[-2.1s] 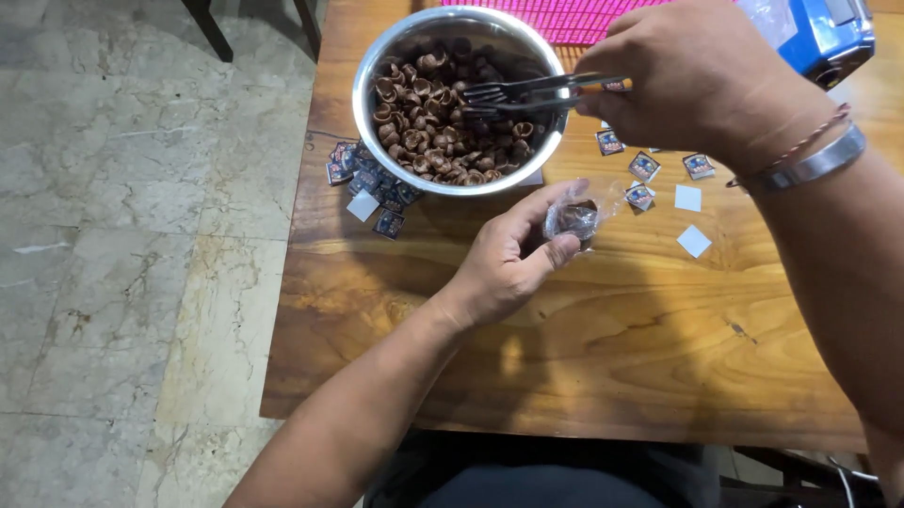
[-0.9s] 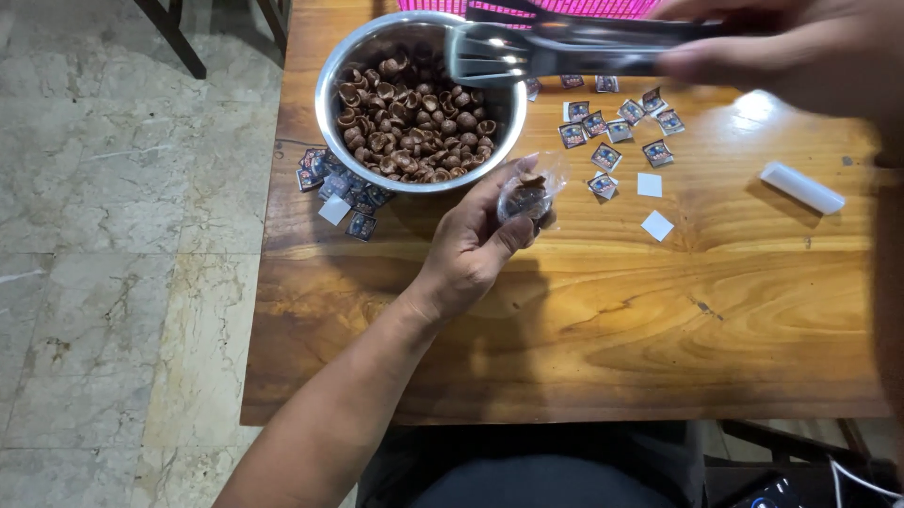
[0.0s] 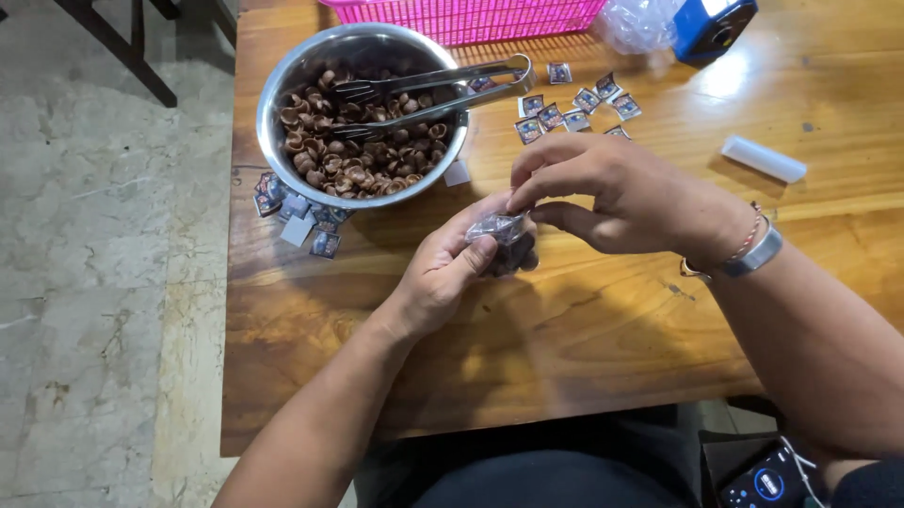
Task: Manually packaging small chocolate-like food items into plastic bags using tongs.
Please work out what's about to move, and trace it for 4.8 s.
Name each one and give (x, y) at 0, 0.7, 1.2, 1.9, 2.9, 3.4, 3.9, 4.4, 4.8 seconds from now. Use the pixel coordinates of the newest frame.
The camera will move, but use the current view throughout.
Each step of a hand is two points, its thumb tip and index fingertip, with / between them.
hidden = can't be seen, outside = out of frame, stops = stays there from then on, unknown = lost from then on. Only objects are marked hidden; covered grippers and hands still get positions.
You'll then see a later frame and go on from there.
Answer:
small clear plastic bag of chocolate pieces: (504, 240) (514, 260) (512, 256) (527, 263) (515, 246) (503, 237) (511, 239) (510, 259) (513, 269)
left hand: (491, 241)/(516, 195) (501, 237)/(526, 208) (519, 264)/(529, 207) (517, 261)/(510, 263) (501, 236)/(497, 241) (491, 215)/(483, 213) (507, 222)/(498, 222) (530, 262)/(515, 209) (497, 208)/(486, 210)
right hand: (529, 219)/(510, 213) (540, 247)/(541, 247) (540, 239)/(535, 243) (541, 253)/(532, 262) (851, 151)/(863, 122) (527, 273)/(518, 197) (515, 268)/(498, 224) (518, 277)/(503, 258) (519, 280)/(504, 266)

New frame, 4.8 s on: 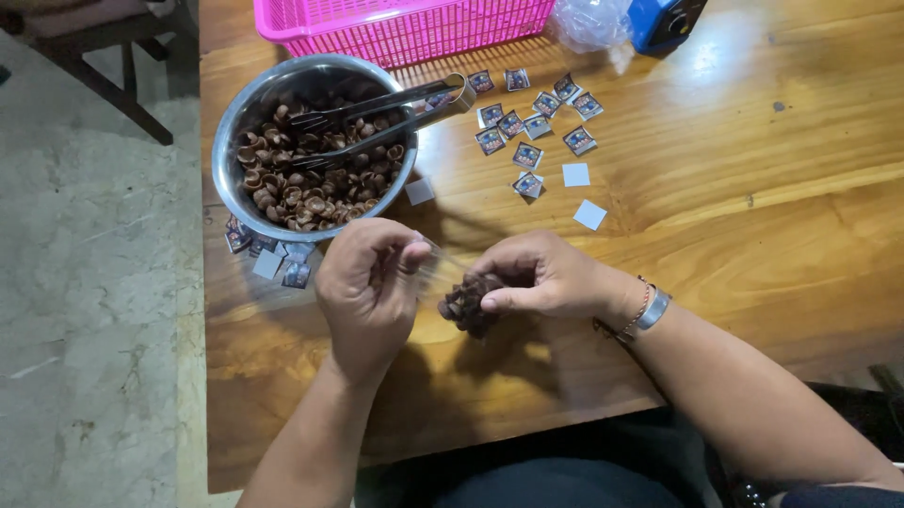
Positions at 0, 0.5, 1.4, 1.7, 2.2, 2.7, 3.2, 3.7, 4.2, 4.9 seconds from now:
small clear plastic bag of chocolate pieces: (465, 295) (460, 282) (509, 311) (508, 306) (502, 298) (496, 291) (496, 280) (489, 278) (508, 313) (522, 328)
left hand: (431, 241)/(426, 241) (415, 211)/(413, 162) (493, 226)/(498, 221) (477, 232)/(471, 204) (467, 220)/(459, 192) (478, 239)/(448, 177) (473, 232)/(469, 193) (475, 232)/(472, 199) (492, 257)/(482, 208) (492, 245)/(492, 222)
right hand: (478, 302)/(464, 288) (493, 294)/(480, 278) (488, 266)/(482, 255) (500, 243)/(499, 239) (503, 227)/(495, 232) (508, 222)/(505, 216) (512, 223)/(515, 188) (507, 226)/(504, 203) (494, 268)/(485, 236) (514, 314)/(491, 271)

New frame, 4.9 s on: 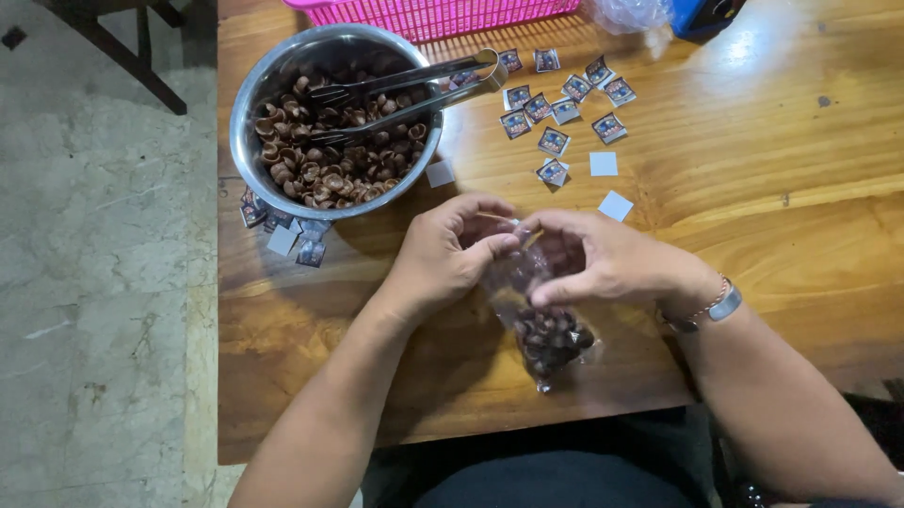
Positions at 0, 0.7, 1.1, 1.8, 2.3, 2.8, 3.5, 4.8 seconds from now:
small clear plastic bag of chocolate pieces: (540, 316) (535, 299) (546, 295) (536, 295) (528, 297) (531, 300) (529, 292) (533, 301)
left hand: (513, 229)/(514, 205) (477, 227)/(479, 212) (479, 228)/(481, 217) (463, 218)/(484, 207) (465, 221)/(485, 231) (487, 258)/(488, 246) (484, 270)/(476, 237) (484, 272)/(455, 225)
right hand: (533, 301)/(510, 256) (519, 246)/(516, 229) (529, 247)/(519, 227) (522, 244)/(509, 245) (520, 253)/(513, 260) (521, 251)/(509, 263) (545, 262)/(559, 267) (483, 236)/(484, 227)

